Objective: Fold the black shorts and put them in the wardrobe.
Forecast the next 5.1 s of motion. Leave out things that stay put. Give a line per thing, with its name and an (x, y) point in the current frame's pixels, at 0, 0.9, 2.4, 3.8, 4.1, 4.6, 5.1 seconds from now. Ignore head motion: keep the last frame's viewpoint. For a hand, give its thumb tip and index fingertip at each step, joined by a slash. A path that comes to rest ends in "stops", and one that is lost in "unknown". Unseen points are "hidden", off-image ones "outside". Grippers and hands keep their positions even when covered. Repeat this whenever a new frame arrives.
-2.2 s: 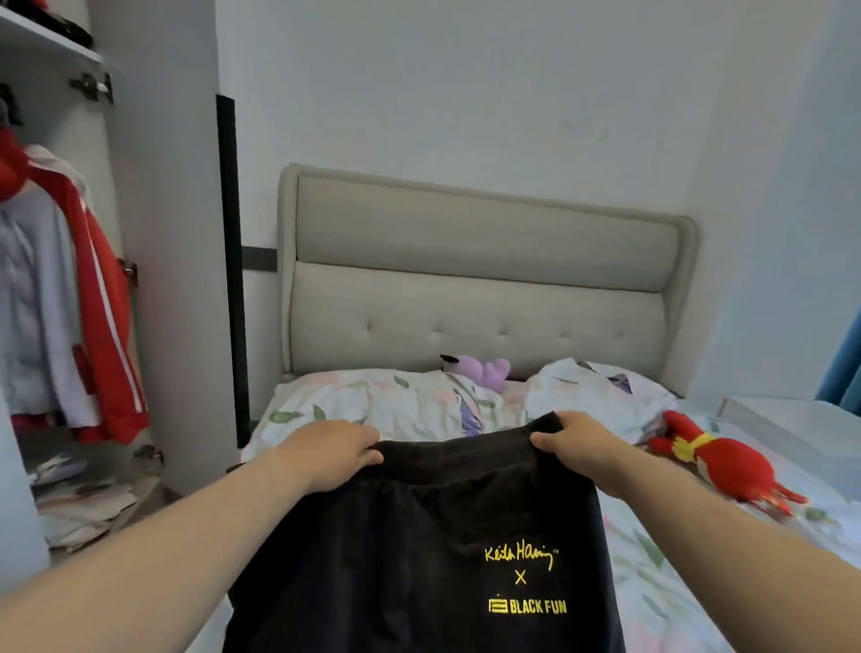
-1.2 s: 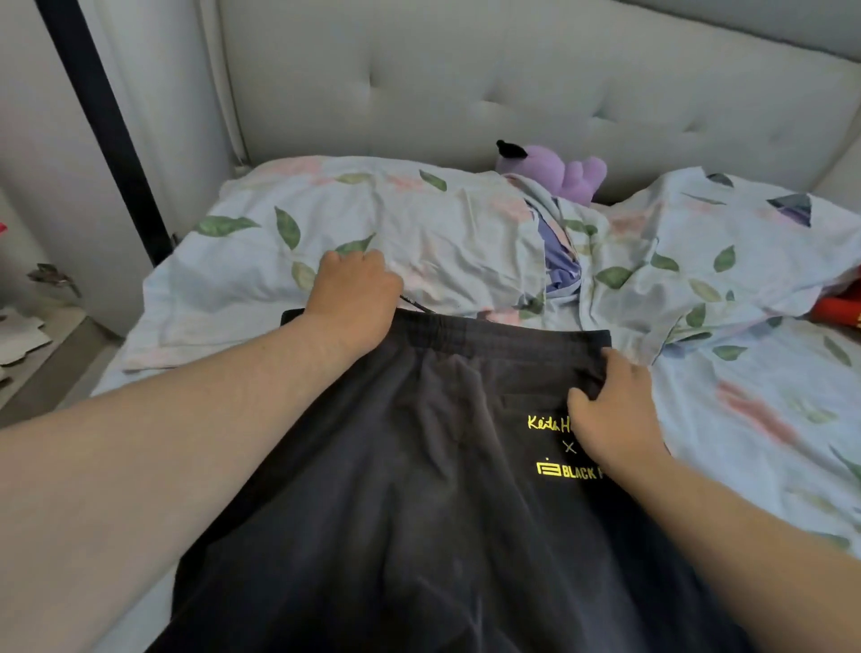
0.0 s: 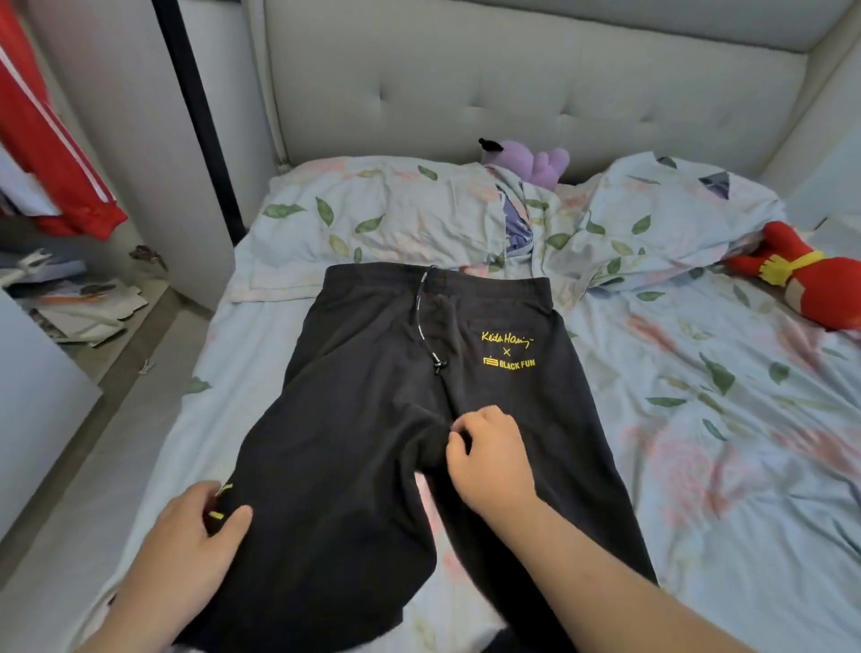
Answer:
black shorts with yellow print: (424, 444) (410, 485) (434, 474) (426, 473) (426, 475) (428, 468) (437, 436)
left hand: (248, 513)/(224, 491) outside (481, 568)/(471, 578) (504, 576)/(489, 583) (451, 617)/(441, 634) (481, 586)/(459, 505) (470, 540)/(454, 527)
right hand: (456, 436)/(453, 440) (413, 622)/(409, 629) (648, 578)/(651, 606) (640, 588)/(630, 595) (653, 582)/(647, 609) (642, 524)/(650, 497) (580, 477)/(582, 432)

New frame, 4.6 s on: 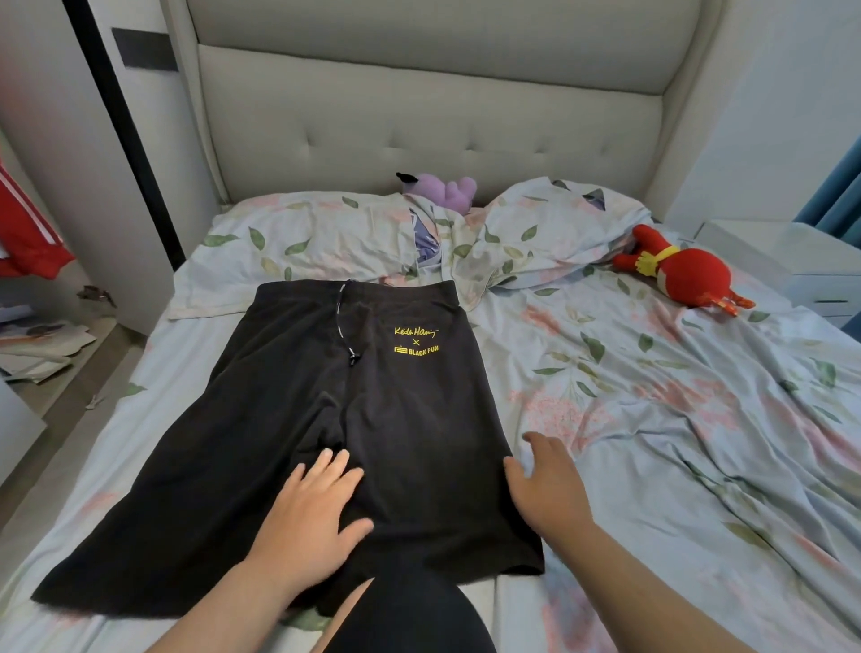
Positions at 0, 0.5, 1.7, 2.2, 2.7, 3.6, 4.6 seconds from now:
black shorts with yellow print: (330, 424) (345, 405) hidden hidden hidden (226, 453) (218, 396)
left hand: (373, 513)/(360, 456) (367, 480)/(361, 479) unknown
right hand: (507, 455)/(520, 437) (467, 429)/(473, 397) unknown

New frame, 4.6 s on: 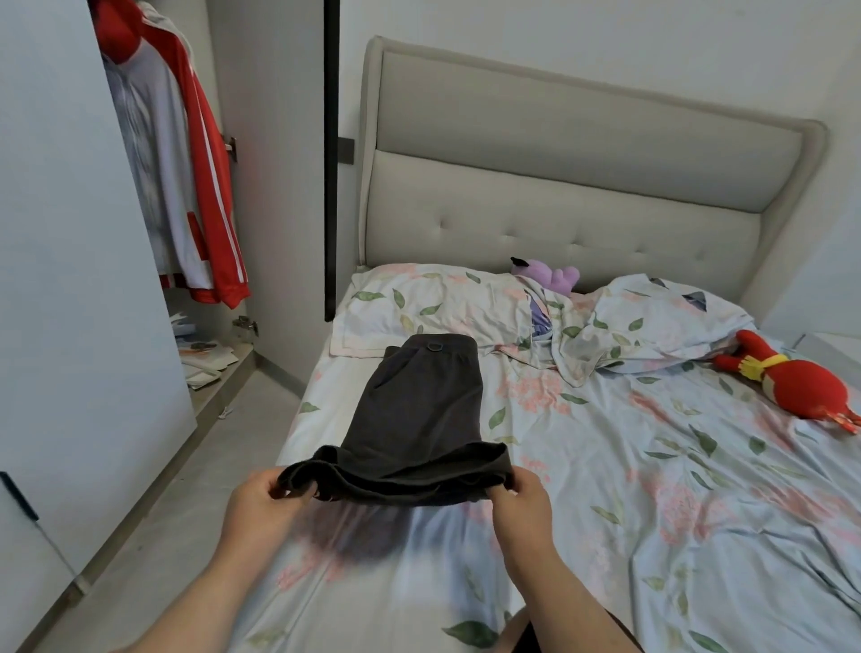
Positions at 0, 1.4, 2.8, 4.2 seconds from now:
black shorts with yellow print: (414, 424) (388, 651) (392, 563) (394, 533)
left hand: (311, 484)/(309, 477) outside/(311, 642) (330, 450)/(331, 455) outside/(359, 577)
right hand: (489, 475)/(483, 487) outside/(461, 603) (474, 461)/(468, 465) outside/(417, 585)

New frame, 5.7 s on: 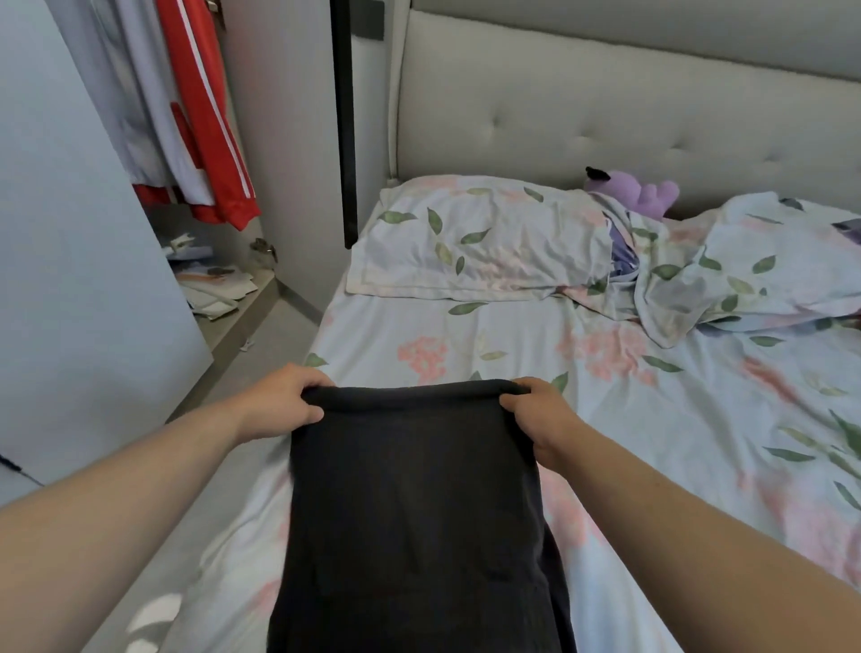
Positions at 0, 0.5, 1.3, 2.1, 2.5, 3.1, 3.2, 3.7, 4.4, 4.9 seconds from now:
black shorts with yellow print: (417, 518) (421, 538) (427, 579) (422, 597) (413, 581) (418, 611) (415, 604) (400, 508) (348, 363) outside
left hand: (316, 413)/(337, 406) (348, 423)/(352, 410) (314, 496)/(342, 514) (395, 614)/(382, 507) (400, 588)/(385, 501) (342, 579)/(334, 573) (341, 578)/(329, 552) (326, 461)/(334, 472) (287, 364)/(284, 355) outside
right hand: (505, 404)/(495, 395) (474, 399)/(472, 375) (523, 458)/(498, 427) (430, 576)/(440, 494) (430, 562)/(439, 495) (488, 590)/(503, 576) (491, 594)/(504, 563) (485, 476)/(483, 465) (408, 333)/(414, 344) outside

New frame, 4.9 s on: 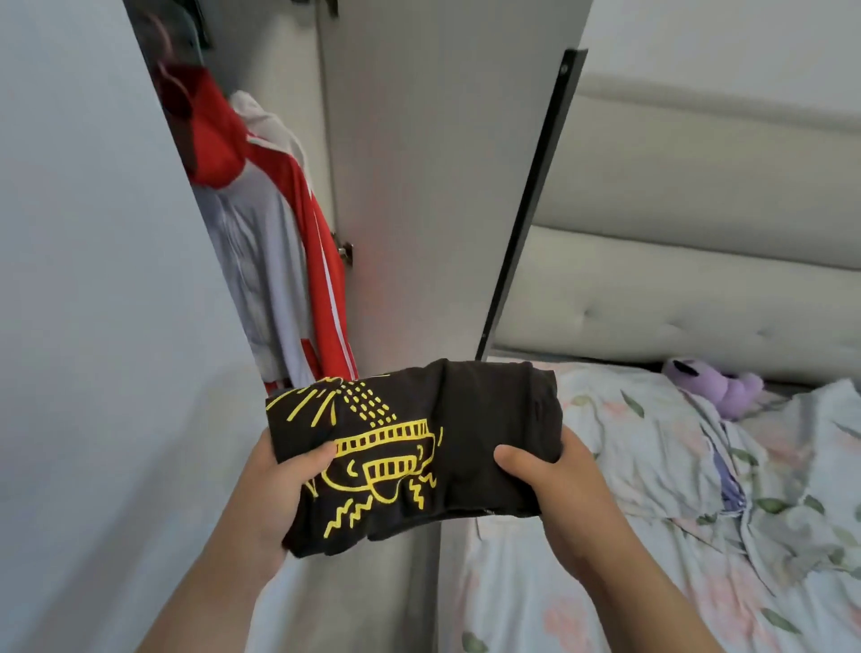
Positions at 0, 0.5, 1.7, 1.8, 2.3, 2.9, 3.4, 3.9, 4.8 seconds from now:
black shorts with yellow print: (414, 451) (374, 261) outside outside outside outside outside outside outside
left hand: (335, 448)/(327, 419) (170, 61)/(185, 71) outside outside outside outside outside outside outside
right hand: (494, 454)/(503, 417) (450, 131)/(501, 90) outside outside outside outside outside outside outside

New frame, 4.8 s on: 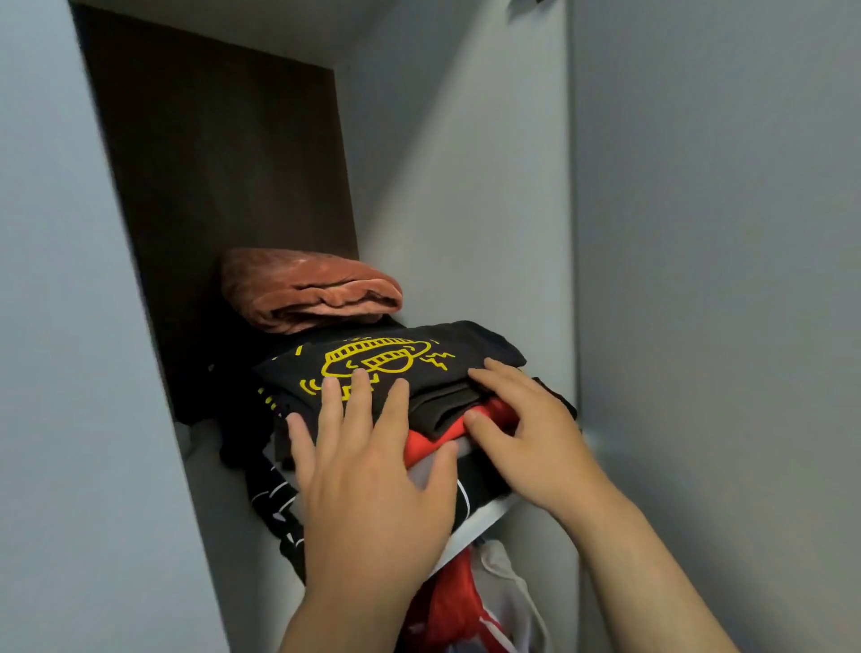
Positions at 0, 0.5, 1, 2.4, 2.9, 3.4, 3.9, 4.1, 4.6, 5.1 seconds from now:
white wardrobe door with black handle: (727, 337) (727, 337) (727, 337) (727, 337) outside outside outside outside outside outside

